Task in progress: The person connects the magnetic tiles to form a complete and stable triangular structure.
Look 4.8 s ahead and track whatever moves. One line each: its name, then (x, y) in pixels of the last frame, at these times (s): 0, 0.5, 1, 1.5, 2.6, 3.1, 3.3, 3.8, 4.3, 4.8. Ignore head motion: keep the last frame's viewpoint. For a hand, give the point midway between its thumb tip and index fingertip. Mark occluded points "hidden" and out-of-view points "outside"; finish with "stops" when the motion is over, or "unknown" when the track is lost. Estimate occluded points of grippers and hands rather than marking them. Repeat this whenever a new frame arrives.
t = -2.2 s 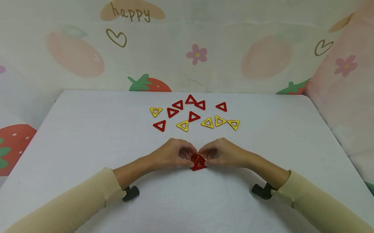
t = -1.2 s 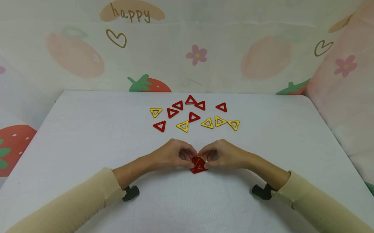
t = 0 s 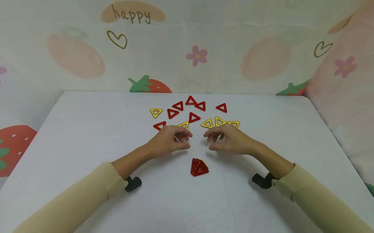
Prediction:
yellow triangle tile with red back: (184, 126) (184, 126) (184, 126) (185, 129) (187, 132) (190, 134) (191, 134) (193, 136) stops
yellow triangle tile with red back: (208, 124) (208, 124) (208, 124) (208, 124) (205, 131) (203, 133) (203, 134) (202, 135) stops
left hand: (189, 141) (182, 124) (181, 123) (182, 124) (184, 126) (187, 128) (188, 129) (190, 130) stops
right hand: (203, 141) (207, 124) (209, 122) (207, 122) (202, 128) (201, 128) (201, 129) (199, 131) (199, 131) (201, 134)

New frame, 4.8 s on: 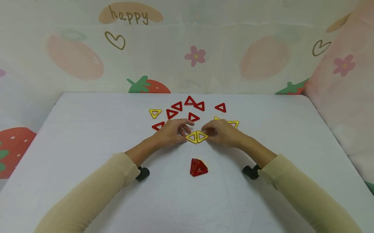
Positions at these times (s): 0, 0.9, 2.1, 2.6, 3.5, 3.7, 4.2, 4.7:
right hand: (200, 134) (200, 135) (199, 137) (199, 137) (210, 120) (214, 119) stops

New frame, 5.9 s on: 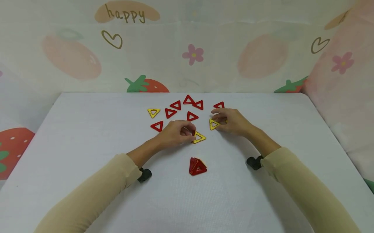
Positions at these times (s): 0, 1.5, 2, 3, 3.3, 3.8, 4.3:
yellow triangle tile with red back: (214, 124) (205, 130) stops
right hand: (209, 121) (202, 125) (200, 127) (199, 127) (198, 128) (198, 129) (200, 125)

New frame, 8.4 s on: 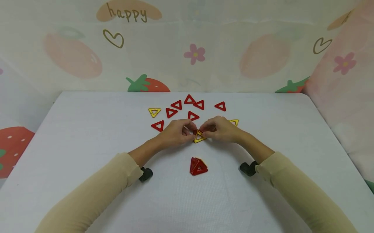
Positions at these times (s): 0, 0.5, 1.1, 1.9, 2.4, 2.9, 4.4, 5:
yellow triangle tile with red back: (234, 122) (234, 122) (234, 122) (234, 122) (234, 122) (234, 122) (221, 131) (215, 134)
right hand: (198, 132) (198, 132) (198, 131) (214, 119) (233, 119) (233, 121) (220, 128) (213, 132)

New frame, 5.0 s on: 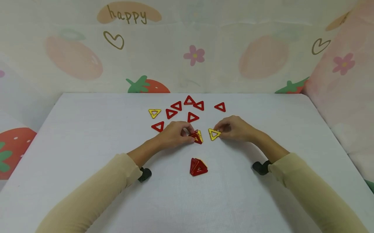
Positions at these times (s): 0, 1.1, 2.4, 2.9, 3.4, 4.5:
yellow triangle tile with red back: (214, 134) (205, 137) (205, 136) (203, 135) (202, 136) (199, 137)
right hand: (213, 132) (206, 134) (205, 134) (202, 133) (200, 134) (198, 135)

